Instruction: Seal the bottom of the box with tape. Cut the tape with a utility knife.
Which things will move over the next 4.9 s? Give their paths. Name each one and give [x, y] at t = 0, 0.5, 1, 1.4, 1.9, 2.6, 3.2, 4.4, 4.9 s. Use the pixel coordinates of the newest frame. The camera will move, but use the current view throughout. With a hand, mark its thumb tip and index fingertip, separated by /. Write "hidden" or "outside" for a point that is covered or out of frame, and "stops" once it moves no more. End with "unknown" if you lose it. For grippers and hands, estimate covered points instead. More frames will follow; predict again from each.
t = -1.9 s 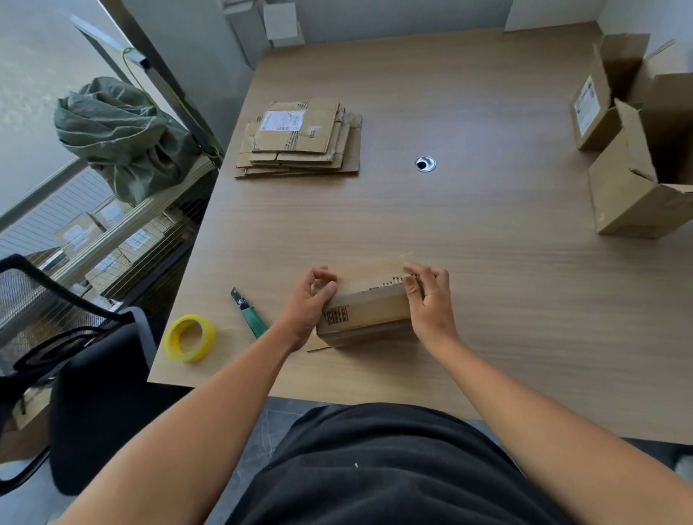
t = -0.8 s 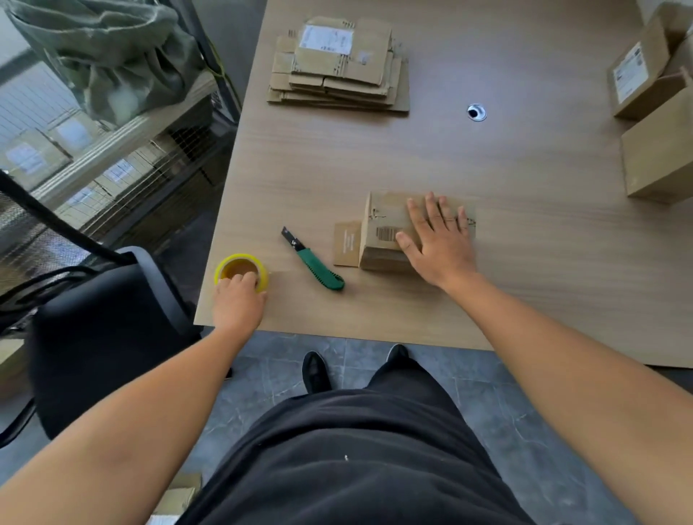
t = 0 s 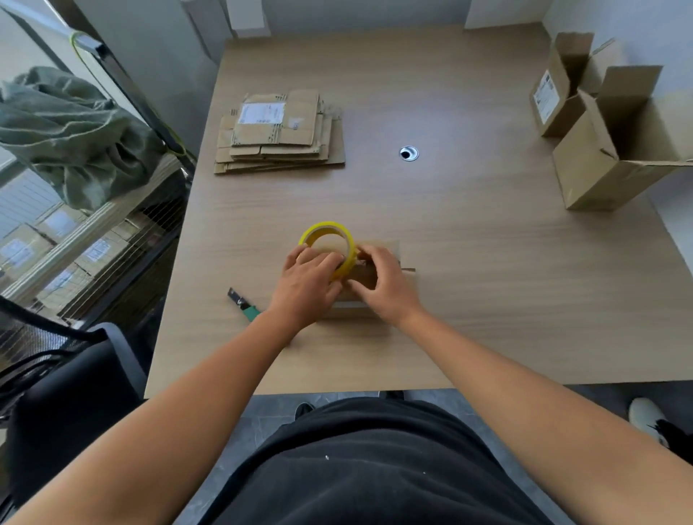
yellow tape roll: [327, 250] [348, 248] [346, 248] [349, 247] [350, 241] [228, 250] [244, 246] [253, 279] [222, 297]
green utility knife: [247, 308] [247, 308] [247, 308] [247, 308] [247, 308] [247, 308] [247, 308] [314, 269] [304, 282]
left hand: [335, 285]/[335, 267] [360, 274]/[342, 268] [363, 275]/[343, 266] [364, 277]/[343, 268] [350, 271]/[327, 264] [287, 248]/[271, 246] [291, 248]/[310, 221] [307, 268]/[309, 243] [285, 281]/[284, 280]
right hand: [347, 282]/[357, 254] [379, 259]/[379, 263] [410, 264]/[411, 269] [407, 262]/[419, 261] [371, 250]/[375, 231] [359, 253]/[372, 231] [351, 251]/[375, 217] [313, 283]/[334, 279] [303, 282]/[324, 297]

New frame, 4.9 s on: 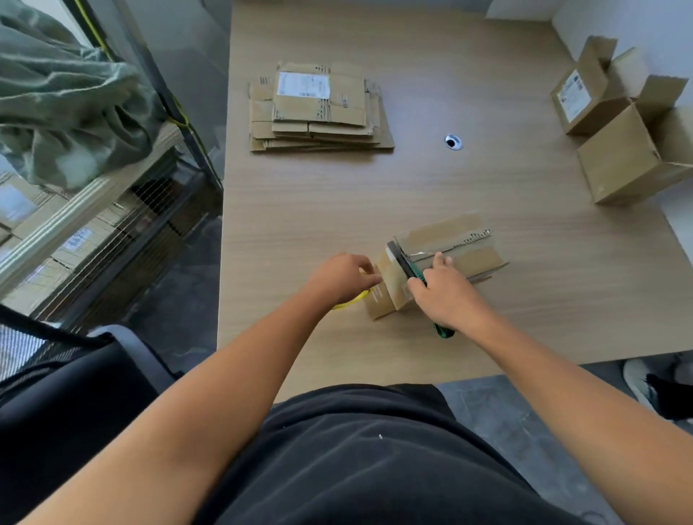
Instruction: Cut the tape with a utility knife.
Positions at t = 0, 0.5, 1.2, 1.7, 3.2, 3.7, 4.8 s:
yellow tape roll: [351, 298] [349, 260] [390, 307] [441, 262] [402, 196] [391, 217] [367, 245]
green utility knife: [415, 277] [417, 275] [450, 272] [530, 210] [521, 186] [486, 209] [424, 219]
left hand: [380, 276]/[372, 275] [362, 263]/[357, 265] [404, 284]/[403, 299] [450, 239]/[463, 247] [429, 189]/[426, 191] [420, 203]/[411, 205] [393, 222]/[376, 219]
right hand: [412, 277]/[424, 291] [408, 284]/[419, 304] [435, 294]/[458, 268] [503, 228]/[517, 233] [495, 190]/[497, 202] [466, 199]/[473, 217] [430, 220]/[436, 236]

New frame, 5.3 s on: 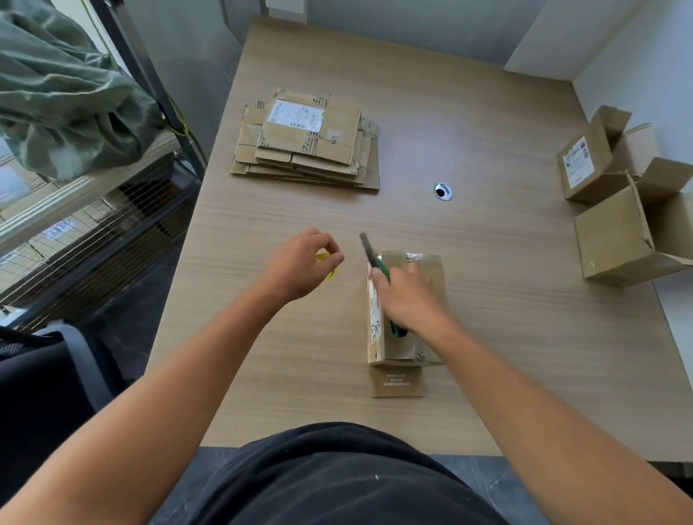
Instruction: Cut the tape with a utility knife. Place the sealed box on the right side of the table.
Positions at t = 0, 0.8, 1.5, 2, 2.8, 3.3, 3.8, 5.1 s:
yellow tape roll: [326, 264] [433, 399] [331, 369] [338, 375] [303, 353] [282, 339] [205, 353] [204, 356]
green utility knife: [379, 266] [478, 344] [503, 342] [473, 342] [391, 369] [384, 379] [308, 377] [303, 380]
left hand: [340, 254]/[338, 259] [450, 372]/[468, 364] [380, 357]/[372, 355] [387, 343]/[364, 360] [352, 355]/[343, 347] [296, 356]/[292, 356] [241, 371]/[242, 365] [408, 266]/[396, 245]
right hand: [377, 269]/[383, 289] [459, 361]/[469, 375] [481, 348]/[490, 360] [466, 345]/[474, 360] [390, 377]/[395, 385] [376, 386]/[386, 404] [304, 389]/[317, 389] [432, 277]/[444, 254]

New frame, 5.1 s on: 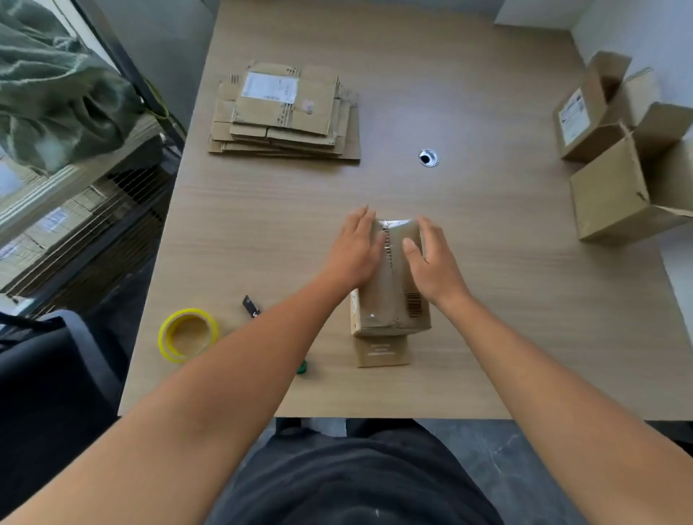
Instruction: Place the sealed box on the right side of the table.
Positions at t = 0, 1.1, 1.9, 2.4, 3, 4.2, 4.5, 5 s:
brown cardboard box with barcode: [389, 284] [379, 274] [397, 276] [395, 280] [430, 211] [387, 303] [394, 300] [429, 295]
left hand: [381, 233]/[371, 213] [365, 278]/[354, 266] [397, 242]/[374, 220] [383, 260]/[366, 237] [371, 238]/[360, 199] [351, 267]/[361, 278] [340, 270]/[350, 283] [403, 284]/[404, 280]
right hand: [405, 242]/[418, 219] [414, 289]/[423, 263] [411, 292]/[454, 281] [415, 281]/[455, 276] [480, 250]/[499, 233] [403, 313]/[425, 276] [453, 305]/[462, 278] [496, 308]/[520, 286]

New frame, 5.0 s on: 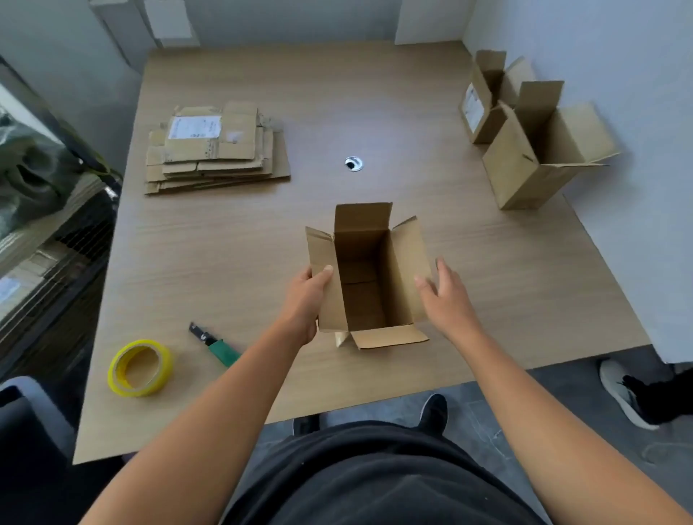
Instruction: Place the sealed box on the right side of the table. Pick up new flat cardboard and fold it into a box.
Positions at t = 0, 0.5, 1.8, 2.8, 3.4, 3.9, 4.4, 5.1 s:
brown cardboard box with barcode: [366, 279] [505, 249] hidden hidden [552, 248] stops
small cardboard box with white label: [211, 133] [211, 133] [211, 133] [236, 151] [345, 266] [369, 293] stops
left hand: [331, 270]/[332, 267] [524, 226]/[511, 229] [245, 140]/[224, 134] [208, 148]/[188, 166] [323, 269]/[310, 276] [316, 247]/[357, 261] [354, 287]/[352, 270] [355, 281]/[355, 267]
right hand: [418, 274]/[440, 253] [631, 261]/[643, 234] [300, 146]/[307, 125] [261, 142]/[273, 136] [349, 256]/[355, 248] [396, 280]/[397, 248] [403, 289]/[393, 253] [396, 302]/[385, 283]

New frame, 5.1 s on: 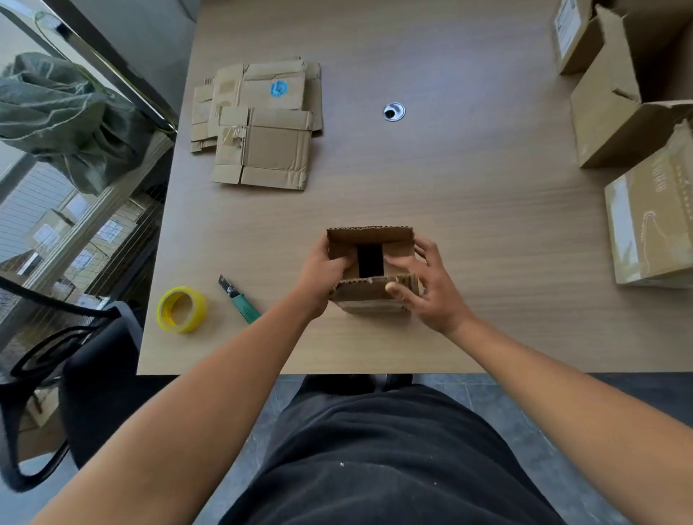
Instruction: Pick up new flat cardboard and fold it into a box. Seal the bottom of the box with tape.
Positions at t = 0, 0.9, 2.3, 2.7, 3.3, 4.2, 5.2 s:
yellow tape roll: [181, 310] [181, 310] [184, 308] [211, 268] [264, 257] [267, 257] [217, 264]
small cardboard box with white label: [371, 268] [375, 292] [299, 275] stops
left hand: [355, 253]/[355, 238] [357, 281]/[356, 280] [198, 328]/[186, 321] [217, 296]/[216, 282] [267, 289]/[269, 266] [280, 282]/[266, 278] [236, 264]/[233, 259]
right hand: [386, 282]/[387, 258] [401, 275]/[409, 249] [271, 284]/[285, 243] [264, 289]/[282, 241] [285, 264]/[287, 253] [325, 267]/[334, 262] [293, 260]/[297, 225]

